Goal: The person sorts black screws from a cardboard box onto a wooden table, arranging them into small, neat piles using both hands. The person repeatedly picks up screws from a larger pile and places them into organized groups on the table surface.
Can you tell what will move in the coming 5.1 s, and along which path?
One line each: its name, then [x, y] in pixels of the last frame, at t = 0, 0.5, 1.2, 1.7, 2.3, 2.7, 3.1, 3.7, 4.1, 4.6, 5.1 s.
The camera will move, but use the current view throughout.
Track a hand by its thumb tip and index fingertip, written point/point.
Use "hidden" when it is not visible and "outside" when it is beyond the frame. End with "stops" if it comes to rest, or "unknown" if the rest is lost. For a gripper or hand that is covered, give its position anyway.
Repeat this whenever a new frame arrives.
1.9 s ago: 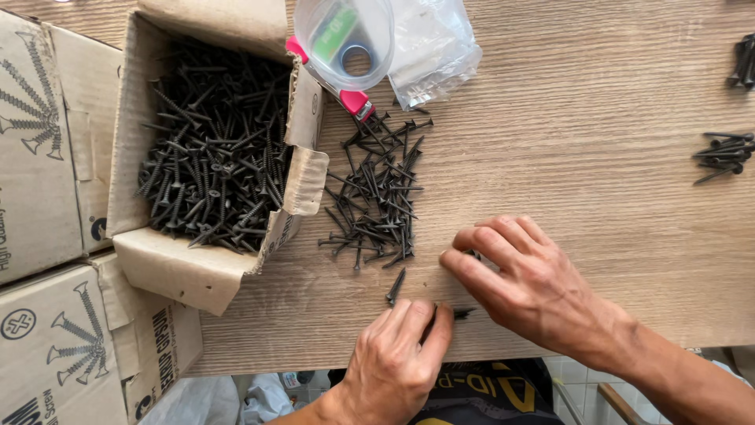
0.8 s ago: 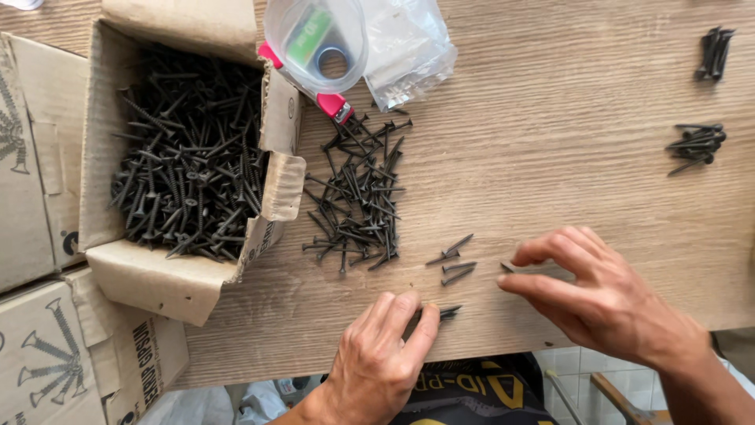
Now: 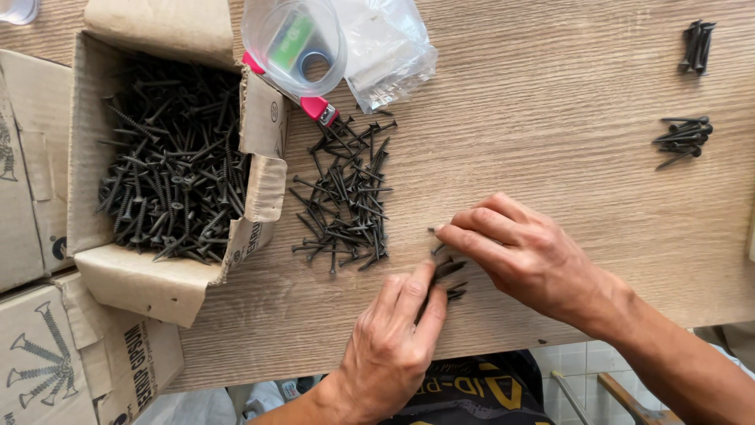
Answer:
small bunch of black screws: [446, 281] [438, 276] [445, 263] [475, 227] outside outside outside outside hidden hidden hidden
left hand: [431, 302]/[439, 286] [431, 294]/[440, 279] [429, 282]/[445, 268] [453, 246]/[472, 231] outside outside outside outside outside [380, 256]/[374, 229] [361, 277]/[379, 256]
right hand: [473, 237]/[443, 230] [464, 287]/[443, 259] [474, 288]/[452, 269] [491, 251]/[475, 236] outside outside outside outside outside [413, 235]/[387, 234] [435, 246]/[404, 244]

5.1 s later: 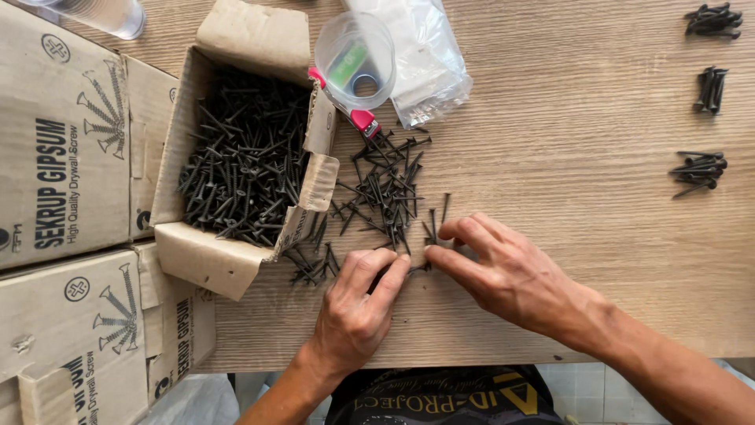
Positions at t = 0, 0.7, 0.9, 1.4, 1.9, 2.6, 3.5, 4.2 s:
small bunch of black screws: [434, 230] [456, 246] [460, 253] [474, 261] [481, 255] [498, 258] [491, 222] [501, 261]
left hand: [389, 275]/[406, 257] [416, 283]/[424, 268] [418, 281]/[431, 265] [445, 297]/[450, 289] [453, 309]/[459, 298] [444, 303]/[446, 295] [479, 284]/[457, 238] [461, 314]/[453, 271]
right hand: [459, 254]/[430, 249] [463, 295]/[455, 272] [482, 281]/[469, 271] [496, 284]/[493, 282] [476, 265]/[485, 252] [500, 268]/[501, 252] [493, 236]/[491, 218] [510, 271]/[505, 256]

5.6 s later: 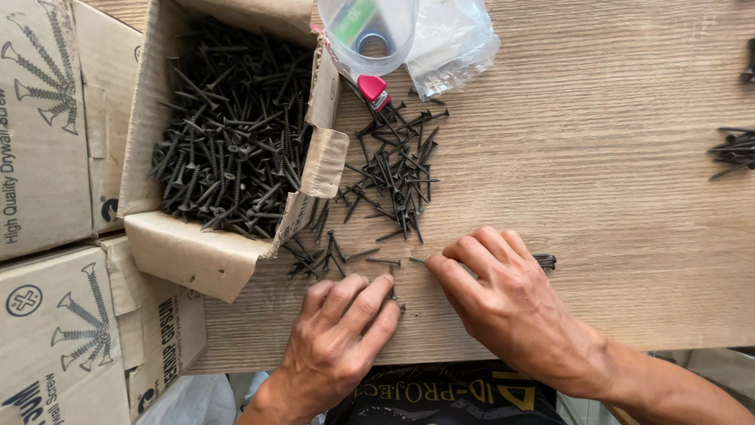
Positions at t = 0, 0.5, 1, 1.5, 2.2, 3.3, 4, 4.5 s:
left hand: [387, 315]/[393, 307] [388, 319]/[392, 312] [394, 324]/[400, 310] [364, 302]/[365, 298] [371, 306]/[382, 283] [432, 313]/[449, 288] [507, 277]/[526, 258] [514, 274]/[537, 248]
right hand: [448, 267]/[436, 269] [407, 261]/[399, 260] [413, 281]/[426, 275] [396, 281]/[409, 266] [433, 294]/[432, 281] [478, 323]/[457, 297] [556, 294]/[539, 269] [538, 297]/[543, 262]

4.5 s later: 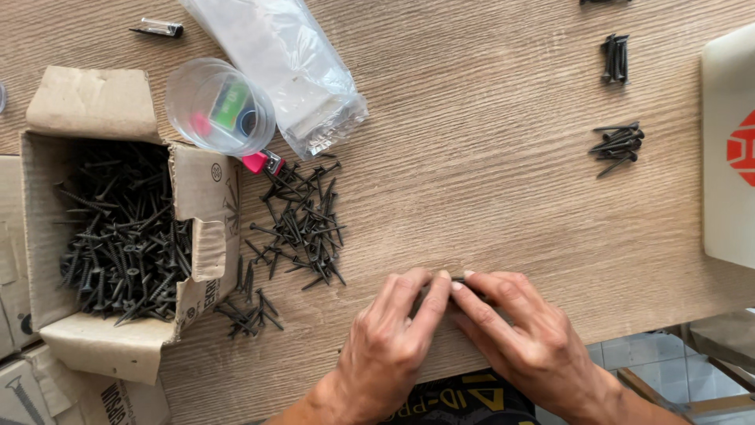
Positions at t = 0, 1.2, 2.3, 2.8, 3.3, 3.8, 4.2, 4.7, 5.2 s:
small bunch of black screws: [455, 282] [448, 229] outside outside outside outside hidden hidden hidden
small bunch of black screws: hidden hidden hidden hidden hidden hidden hidden [357, 254] [395, 263]
left hand: [428, 300]/[444, 272] [449, 253]/[452, 226] outside outside outside [308, 296]/[300, 269] [306, 296]/[313, 271] [342, 289]/[350, 267] [377, 302]/[376, 284]
right hand: [456, 317]/[452, 285] [458, 257]/[454, 234] outside outside outside [341, 260]/[328, 244] [354, 280]/[334, 266] [374, 280]/[366, 265] [426, 288]/[415, 281]

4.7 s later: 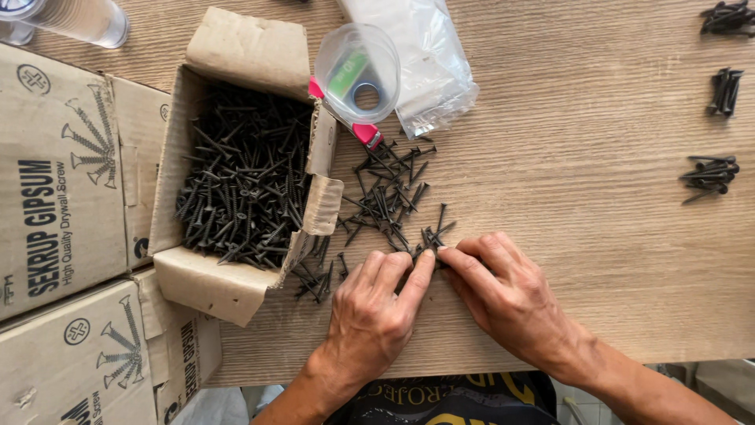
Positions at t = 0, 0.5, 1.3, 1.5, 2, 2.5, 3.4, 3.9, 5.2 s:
small bunch of black screws: [433, 240] [466, 255] [461, 243] [461, 243] [461, 243] [460, 250] [469, 305] stops
left hand: [418, 271]/[429, 251] [453, 288]/[453, 271] [455, 314]/[460, 304] [462, 323]/[471, 312] [466, 317]/[484, 298] [457, 320]/[474, 301] [450, 320]/[460, 309] [446, 322]/[455, 314] [445, 320]/[454, 314]
right hand: [447, 267]/[443, 251] [496, 284]/[486, 275] [507, 277]/[501, 265] [507, 293]/[489, 280] [497, 274]/[487, 266] [471, 245]/[476, 253] [457, 266]/[473, 252] [485, 230]/[466, 232] [468, 253]/[461, 248]

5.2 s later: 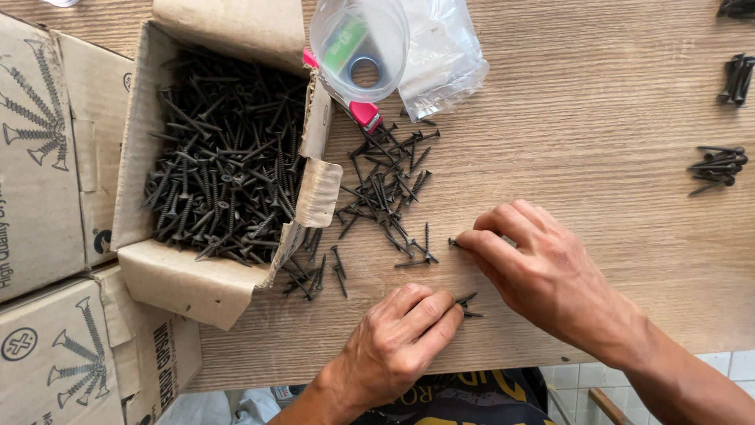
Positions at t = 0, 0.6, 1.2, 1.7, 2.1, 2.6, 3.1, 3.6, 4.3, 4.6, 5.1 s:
small bunch of black screws: [467, 305] [465, 305] [464, 305] [458, 289] [460, 300] [455, 302] [471, 282] [572, 164] [635, 20] [635, 31] [638, 23]
left hand: [448, 317]/[456, 310] [448, 320]/[455, 312] [449, 316]/[456, 310] [451, 318]/[458, 307] [448, 312]/[456, 295] [430, 306]/[448, 286] [447, 304]/[471, 281] [544, 172]/[578, 153] [610, 26]/outside [608, 31]/outside [609, 21]/outside
right hand: [471, 245]/[463, 241] [472, 216]/[443, 211] [474, 217]/[486, 211] [463, 283]/[461, 269] [464, 317]/[452, 284] [479, 323]/[456, 289] [496, 319]/[474, 281] [568, 175]/[574, 159] [627, 39]/[645, 14] [621, 47]/[654, 10] [616, 35]/[658, 2]

